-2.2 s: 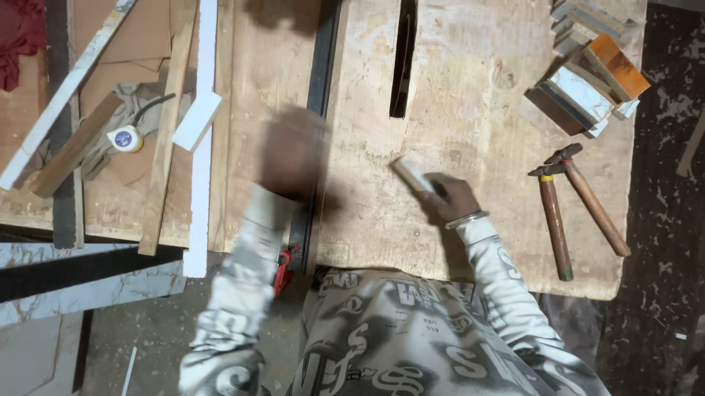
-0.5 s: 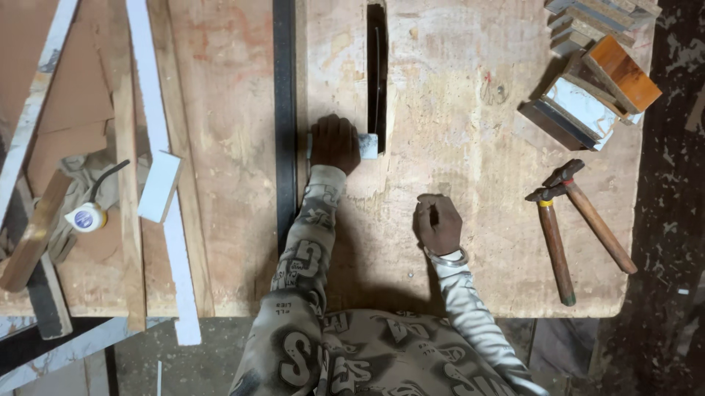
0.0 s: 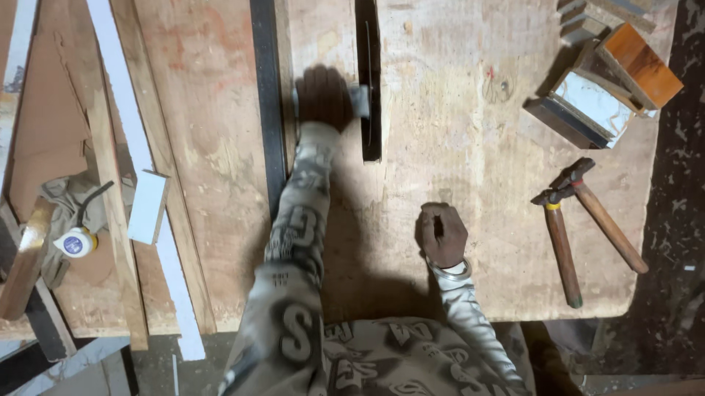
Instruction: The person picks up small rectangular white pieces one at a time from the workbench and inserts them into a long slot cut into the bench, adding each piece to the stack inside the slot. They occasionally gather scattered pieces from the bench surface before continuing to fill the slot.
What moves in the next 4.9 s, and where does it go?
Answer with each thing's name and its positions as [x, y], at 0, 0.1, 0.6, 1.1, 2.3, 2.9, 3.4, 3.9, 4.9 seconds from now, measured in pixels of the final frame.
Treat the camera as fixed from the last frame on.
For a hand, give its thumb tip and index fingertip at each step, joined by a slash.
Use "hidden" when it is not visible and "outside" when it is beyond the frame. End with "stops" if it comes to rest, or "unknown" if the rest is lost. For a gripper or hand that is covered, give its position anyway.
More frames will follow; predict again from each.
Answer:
white marble-patterned block: [332, 102] [330, 78] outside [133, 140] [143, 171] hidden hidden hidden hidden
grey-brown laminated block: [565, 124] [565, 124] [565, 124] [502, 140] [342, 174] [335, 122] [332, 49] outside [113, 158]
white gold-veined block: [592, 103] [592, 103] [592, 103] [592, 103] [592, 103] [592, 103] [592, 103] [592, 103] [364, 204]
left hand: [339, 82]/[335, 81] [339, 53]/[335, 51] outside [205, 155]/[204, 146] [347, 147]/[340, 147] [338, 103]/[333, 101] [333, 23]/[329, 24] outside [381, 204]/[376, 195]
right hand: [429, 212]/[427, 209] [429, 214]/[427, 209] [456, 193]/[452, 193] [497, 149]/[505, 144] [404, 234]/[405, 225] [411, 251]/[408, 244] [423, 250]/[419, 244] [473, 195]/[468, 195] [384, 229]/[398, 203]

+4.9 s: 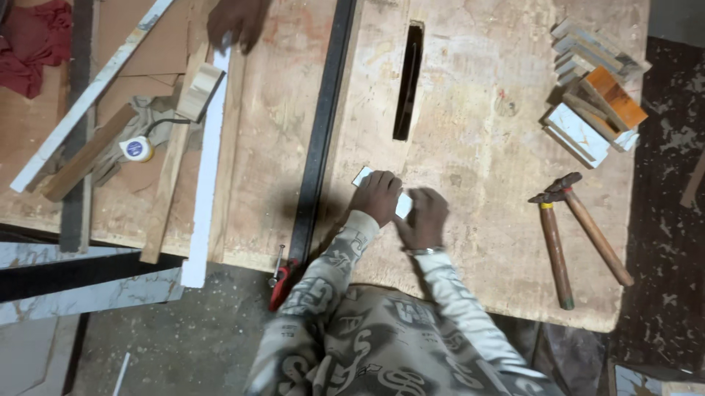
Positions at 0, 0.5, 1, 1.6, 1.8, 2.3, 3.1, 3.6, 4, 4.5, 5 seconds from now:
white gold-veined block: [382, 191] [366, 179] [369, 144] [370, 116] [375, 85] outside outside hidden hidden hidden hidden
white gold-veined block: [576, 133] [576, 133] [576, 133] [576, 133] [576, 133] [576, 133] [414, 187] [366, 179] [369, 157] [371, 149] [376, 113]
left hand: [398, 191]/[395, 184] [383, 171]/[376, 169] [380, 134]/[376, 133] [380, 107]/[376, 105] [384, 72]/[380, 73] outside [400, 179]/[398, 178] [373, 172]/[373, 168] [372, 156]/[379, 146] [376, 143]/[372, 140] [378, 110]/[374, 108]
right hand: [395, 217]/[412, 195] [388, 206]/[397, 200] [405, 215]/[403, 209] [429, 229]/[427, 224] [436, 234]/[434, 229] [497, 200]/[508, 189] [401, 214]/[400, 195] [396, 224]/[397, 201] [405, 222]/[401, 209] [406, 222]/[401, 214] [412, 226]/[403, 221]

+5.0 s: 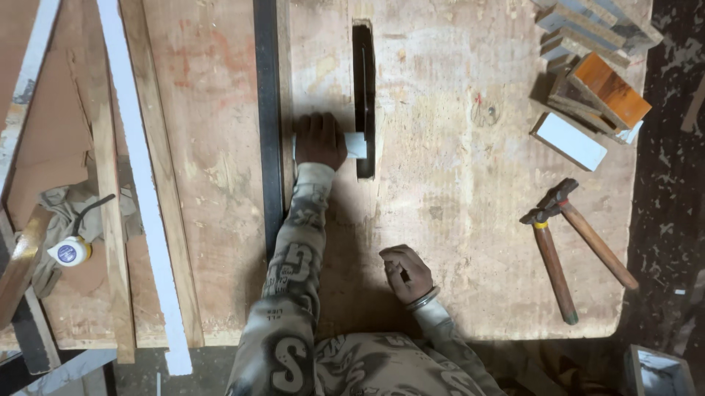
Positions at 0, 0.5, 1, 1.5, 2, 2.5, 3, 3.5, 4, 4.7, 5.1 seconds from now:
white gold-veined block: [329, 145] [326, 43] outside hidden hidden hidden hidden hidden hidden hidden hidden
plain white block: [571, 141] [571, 141] [561, 147] [336, 228] [336, 215] [333, 174] [329, 135] [324, 42] outside [142, 31] hidden
glossy orange wood-grain block: [610, 90] [610, 90] [610, 90] [610, 90] [610, 90] [610, 90] [610, 90] [610, 90] [593, 98] [332, 213] [333, 202]
left hand: [335, 125]/[330, 122] [333, 17]/[327, 17] outside [362, 208]/[355, 212] [345, 189]/[339, 190] [337, 152]/[336, 156] [333, 117]/[329, 117] [325, 10]/[320, 16] outside [355, 199]/[352, 195] [344, 180]/[339, 180]
right hand: [395, 260]/[384, 255] [403, 246]/[397, 240] [539, 138]/[552, 115] [374, 241]/[371, 223] [389, 246]/[394, 228] [397, 251]/[397, 239] [402, 259]/[399, 251] [457, 218]/[457, 207] [577, 137]/[611, 97] [380, 251]/[386, 224] [399, 253]/[404, 233]

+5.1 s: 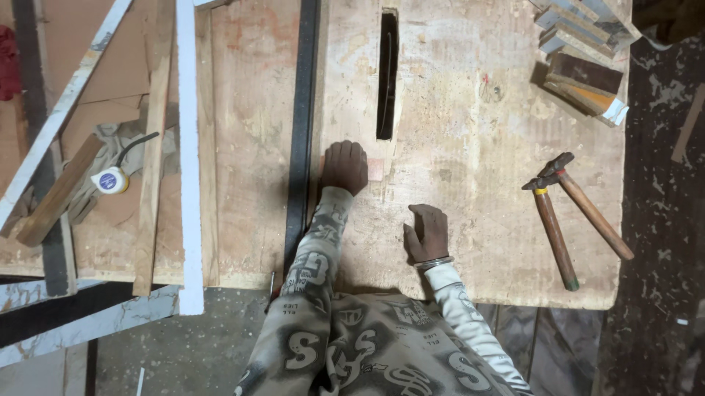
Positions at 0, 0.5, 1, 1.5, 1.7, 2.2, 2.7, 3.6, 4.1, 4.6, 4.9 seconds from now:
glossy orange wood-grain block: [352, 168] [354, 123] [355, 62] outside outside outside hidden hidden hidden hidden hidden
dark brown block: [586, 74] [586, 74] [586, 74] [586, 74] [577, 85] [362, 188] [355, 167] [353, 92] outside outside outside
yellow-orange block: [584, 98] [584, 98] [584, 98] [584, 98] [584, 98] [584, 98] [584, 98] [584, 98] [584, 98] [496, 143] [356, 182]
left hand: [363, 154]/[358, 154] [361, 111]/[355, 113] [365, 46]/[359, 48] outside outside [391, 180]/[390, 177] [365, 153]/[360, 151] [369, 73]/[355, 74] outside [331, 59]/[329, 47] [378, 187]/[376, 183]
right hand: [408, 227]/[414, 207] [417, 227]/[418, 219] [422, 230]/[421, 225] [516, 148]/[564, 107] [557, 117]/[580, 64] [380, 206]/[390, 186] [408, 229]/[412, 216] [421, 233]/[419, 234] [505, 155]/[513, 148] [477, 152]/[498, 143] [377, 204]/[384, 177]

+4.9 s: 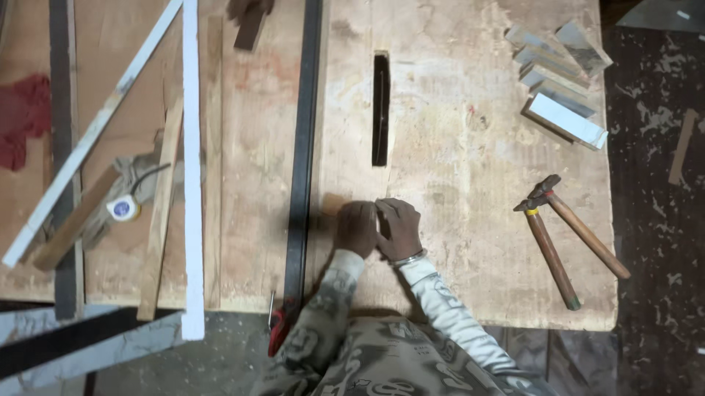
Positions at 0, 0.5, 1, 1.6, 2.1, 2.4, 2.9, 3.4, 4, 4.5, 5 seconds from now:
yellow-orange block: [352, 209] [348, 187] [351, 150] [351, 98] outside outside hidden hidden hidden hidden hidden
white laminated block: [565, 118] [565, 118] [565, 118] [565, 118] [565, 118] [567, 128] [478, 178] [348, 225] [349, 190] [350, 152] [349, 111]
left hand: [375, 214]/[373, 210] [362, 177]/[356, 176] [359, 143]/[354, 142] [359, 92]/[353, 90] outside [357, 23]/[368, 32] [354, 230]/[361, 237] [376, 213]/[371, 204] [361, 173]/[356, 175] [357, 140]/[351, 140] [357, 102]/[352, 104]
right hand: [373, 230]/[380, 204] [408, 250]/[413, 233] [418, 249]/[420, 242] [424, 256]/[422, 252] [460, 208]/[468, 205] [522, 155]/[553, 130] [463, 184]/[481, 167] [396, 236]/[409, 207] [414, 236]/[418, 221] [418, 240]/[417, 233] [418, 248]/[416, 242]

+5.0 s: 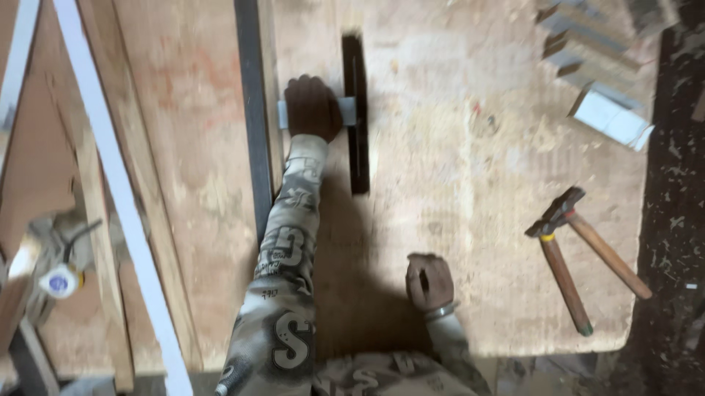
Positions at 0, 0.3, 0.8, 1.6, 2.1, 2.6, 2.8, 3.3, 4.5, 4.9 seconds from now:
white laminated block: [316, 112] [309, 2] outside hidden hidden hidden hidden hidden hidden hidden
white block with chipped end: [613, 119] [613, 119] [612, 113] [576, 119] [337, 258] [330, 235] [327, 213] [324, 168] outside outside
white marbled chipboard block: [592, 55] [592, 55] [592, 55] [592, 55] [592, 55] [592, 55] [592, 55] [592, 55] [594, 65] [434, 218]
left hand: [327, 90]/[320, 92] outside [298, 133]/[311, 130] [312, 264]/[320, 254] [364, 232]/[363, 226] [343, 199]/[335, 200] [341, 178]/[335, 179] [330, 138]/[323, 139] outside [330, 214]/[327, 205]
right hand: [414, 269]/[411, 262] [414, 264]/[410, 258] [559, 132]/[586, 115] [538, 139]/[556, 113] [375, 269]/[381, 230] [402, 260]/[408, 240] [408, 263]/[408, 247] [418, 276]/[413, 263] [603, 104]/[615, 89] [434, 226]/[436, 216]

